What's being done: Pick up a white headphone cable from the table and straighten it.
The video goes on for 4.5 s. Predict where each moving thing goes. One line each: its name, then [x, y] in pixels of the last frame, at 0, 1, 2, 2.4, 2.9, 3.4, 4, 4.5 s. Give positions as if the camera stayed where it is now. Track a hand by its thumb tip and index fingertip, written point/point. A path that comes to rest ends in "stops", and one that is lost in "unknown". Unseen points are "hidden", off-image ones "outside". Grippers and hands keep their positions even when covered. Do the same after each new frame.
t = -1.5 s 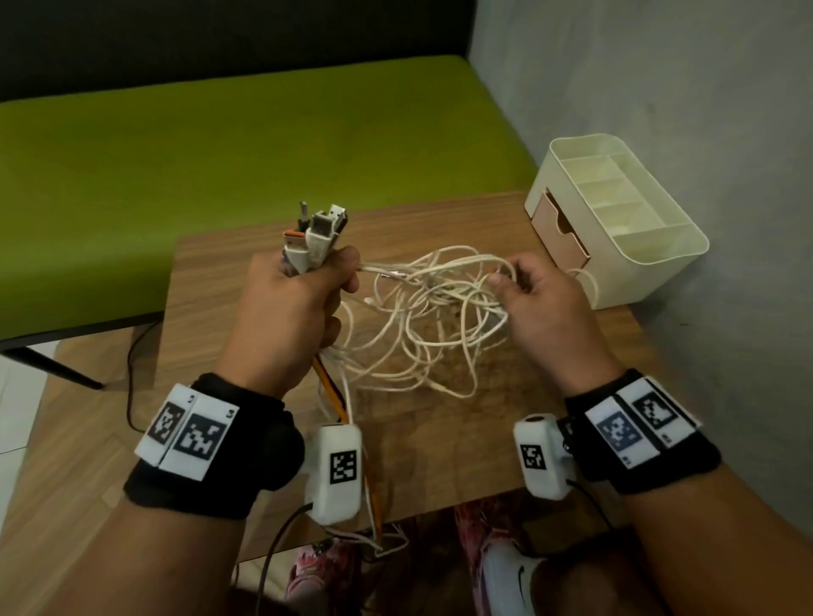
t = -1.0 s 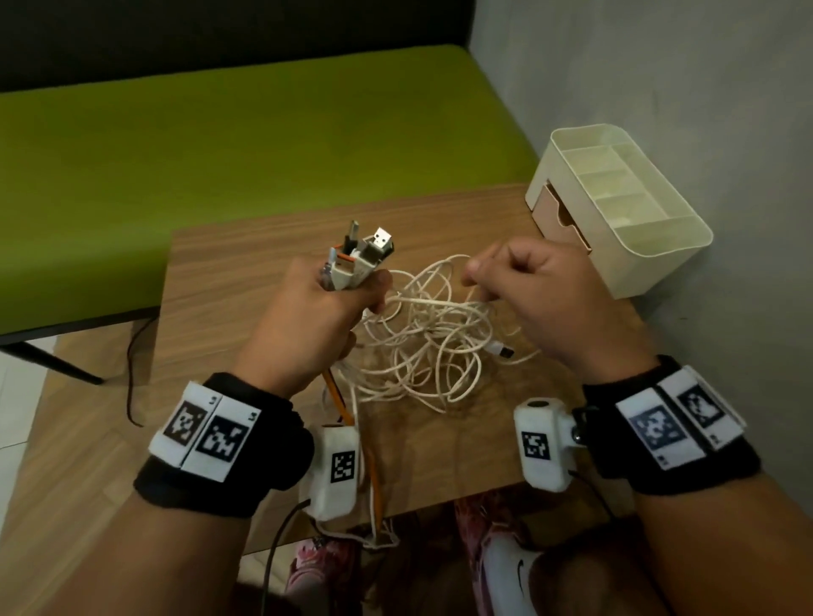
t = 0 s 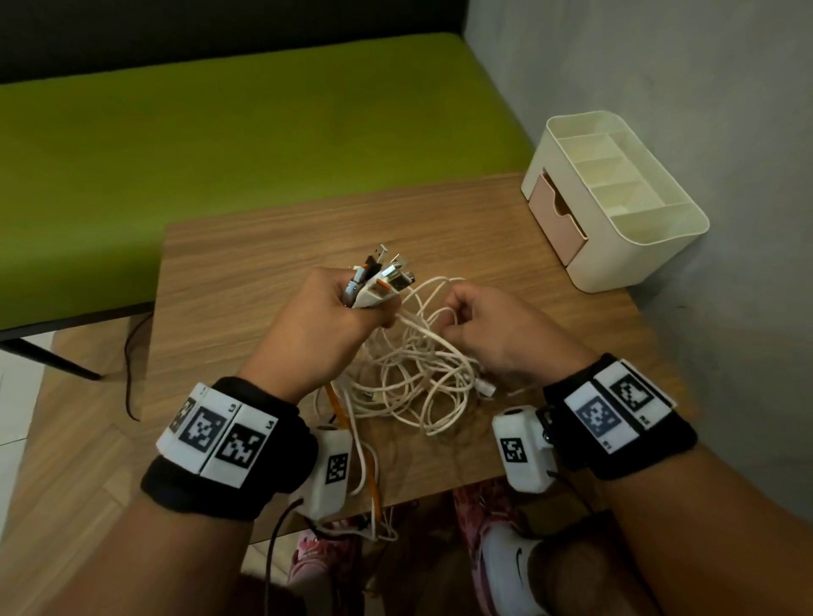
bundle of USB cables: [376, 282] [384, 273] [339, 232] [404, 282] [420, 294] [382, 261] [379, 264] [376, 269]
tangled white cables: [417, 362] [419, 322] [428, 309] [434, 324] [442, 332] [433, 320] [427, 332] [443, 306]
left hand: [395, 299]/[384, 327] [404, 295]/[394, 310] [388, 231]/[378, 248] [424, 299]/[420, 290] [432, 298]/[428, 295] [404, 273]/[414, 273] [416, 262]/[403, 250] [416, 283]/[404, 284]
right hand: [433, 328]/[441, 327] [428, 304]/[460, 297] [450, 299]/[441, 294] [449, 282]/[445, 273] [453, 285]/[445, 275] [473, 275]/[460, 276] [433, 277]/[441, 285] [465, 258]/[486, 302]

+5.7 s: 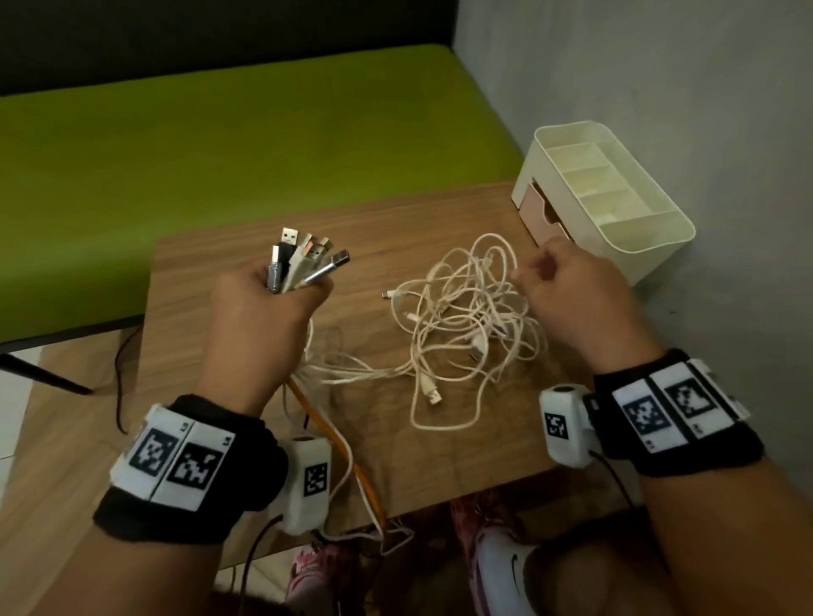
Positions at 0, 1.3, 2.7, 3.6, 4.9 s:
bundle of USB cables: [299, 264] [324, 273] [208, 225] [304, 241] [410, 292]
tangled white cables: [467, 318] [460, 307] [451, 314] [441, 339] [443, 355]
left hand: [327, 275]/[315, 297] [354, 275]/[348, 295] [237, 193]/[278, 238] [341, 252]/[319, 277] [403, 316]/[419, 317]
right hand: [519, 269]/[525, 268] [410, 369]/[375, 358] [428, 353]/[439, 296] [431, 293]/[437, 301] [435, 276]/[427, 272]

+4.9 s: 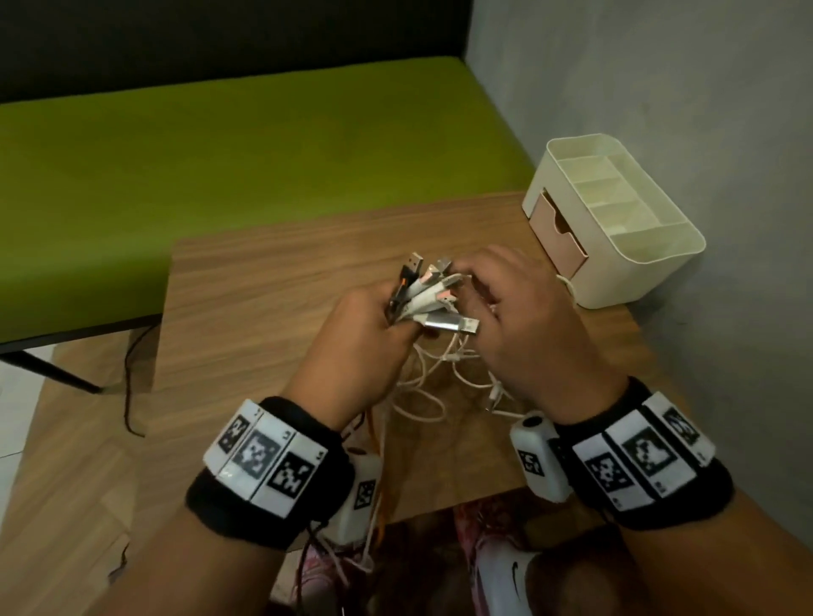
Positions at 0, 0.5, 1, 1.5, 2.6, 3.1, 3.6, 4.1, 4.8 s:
bundle of USB cables: [426, 297] [317, 273] [353, 248] [330, 293] [124, 139] [200, 258] [127, 251] [110, 290] hidden
tangled white cables: [457, 359] [470, 339] [449, 340] [461, 336] [460, 327] [480, 342] [473, 351] [450, 392] [517, 347]
left hand: [418, 321]/[434, 322] [316, 279]/[318, 303] [363, 274]/[375, 285] [317, 304]/[323, 321] [212, 161]/[236, 204] [262, 281]/[283, 320] [230, 267]/[294, 291] [225, 264]/[291, 338] outside
right hand: [452, 282]/[443, 278] [469, 274]/[454, 274] [445, 328]/[444, 312] [471, 296]/[456, 291] [475, 336]/[463, 314] [512, 343]/[492, 285] [445, 438]/[427, 368] [469, 430]/[430, 328] [409, 480]/[404, 370]

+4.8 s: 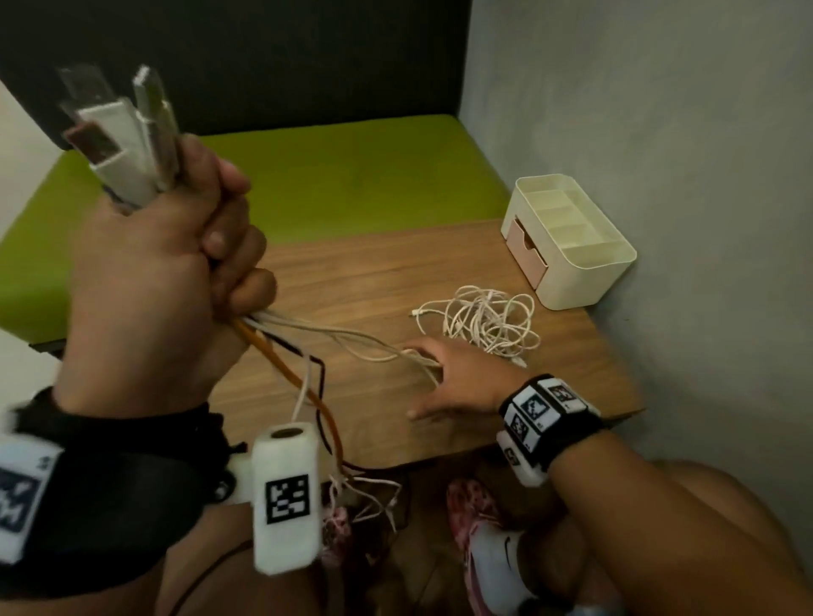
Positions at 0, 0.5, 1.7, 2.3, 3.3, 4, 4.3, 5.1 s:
bundle of USB cables: [131, 150] [346, 257] [193, 226] [392, 291] [382, 296] [397, 321] [359, 267] [342, 253]
tangled white cables: [485, 321] [465, 333] [472, 316] [446, 313] [446, 301] [455, 288] [453, 296] [446, 330]
left hand: [205, 140]/[233, 184] [356, 268]/[373, 286] [221, 243]/[236, 254] [400, 300]/[404, 311] [389, 303]/[393, 314] [395, 331]/[396, 319] [373, 283]/[377, 268] [360, 267]/[362, 260]
right hand: [403, 416]/[402, 344] [447, 351]/[461, 283] [499, 288]/[526, 257] [448, 341]/[458, 330] [444, 363]/[438, 316] [466, 318]/[479, 307] [483, 325]/[472, 322] [447, 355]/[444, 301]

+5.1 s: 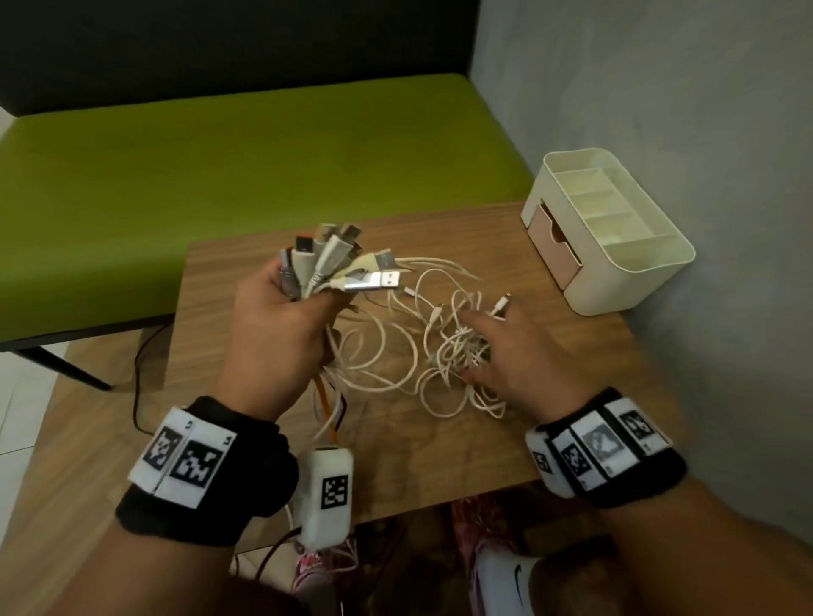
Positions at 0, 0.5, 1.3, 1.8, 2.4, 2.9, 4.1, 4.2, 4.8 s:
bundle of USB cables: [325, 265] [140, 239] [271, 262] [313, 295] [348, 329] [364, 269] [380, 315] [390, 315] [351, 311]
tangled white cables: [457, 345] [484, 327] [462, 325] [478, 292] [470, 315] [451, 310] [466, 329] [466, 333] [504, 281]
left hand: [350, 281]/[352, 276] [200, 239]/[189, 236] [304, 281]/[297, 281] [332, 319]/[330, 309] [350, 356]/[351, 336] [403, 278]/[360, 233] [392, 340]/[390, 312] [405, 341]/[402, 312] [379, 346]/[379, 298]
right hand: [458, 376]/[456, 310] [506, 345]/[477, 334] [490, 312]/[481, 298] [492, 308]/[506, 318] [491, 329]/[481, 292] [480, 329]/[465, 330] [501, 343]/[490, 297] [493, 317]/[496, 281] [547, 253]/[565, 240]

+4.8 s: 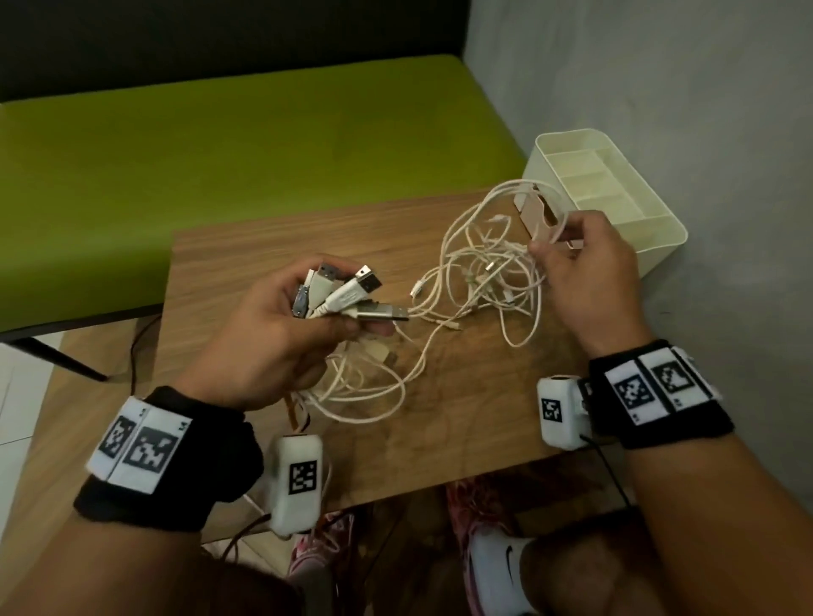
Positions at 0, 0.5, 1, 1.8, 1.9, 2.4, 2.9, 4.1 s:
bundle of USB cables: [335, 295] [380, 304] [343, 300] [368, 274] [387, 285] [409, 299] [389, 294] [358, 275]
tangled white cables: [493, 264] [479, 276] [500, 317] [517, 283] [517, 283] [517, 283] [515, 336] [490, 338]
left hand: [364, 329]/[364, 282] [408, 329]/[379, 284] [348, 312]/[339, 320] [403, 303]/[391, 278] [413, 315]/[401, 289] [419, 321]/[421, 320] [436, 327]/[413, 314] [387, 297]/[365, 294]
right hand: [537, 236]/[555, 223] [458, 353]/[454, 316] [516, 302]/[524, 309] [404, 348]/[394, 284] [414, 317]/[407, 295] [417, 312]/[408, 250] [515, 335]/[541, 336] [481, 252]/[499, 273]

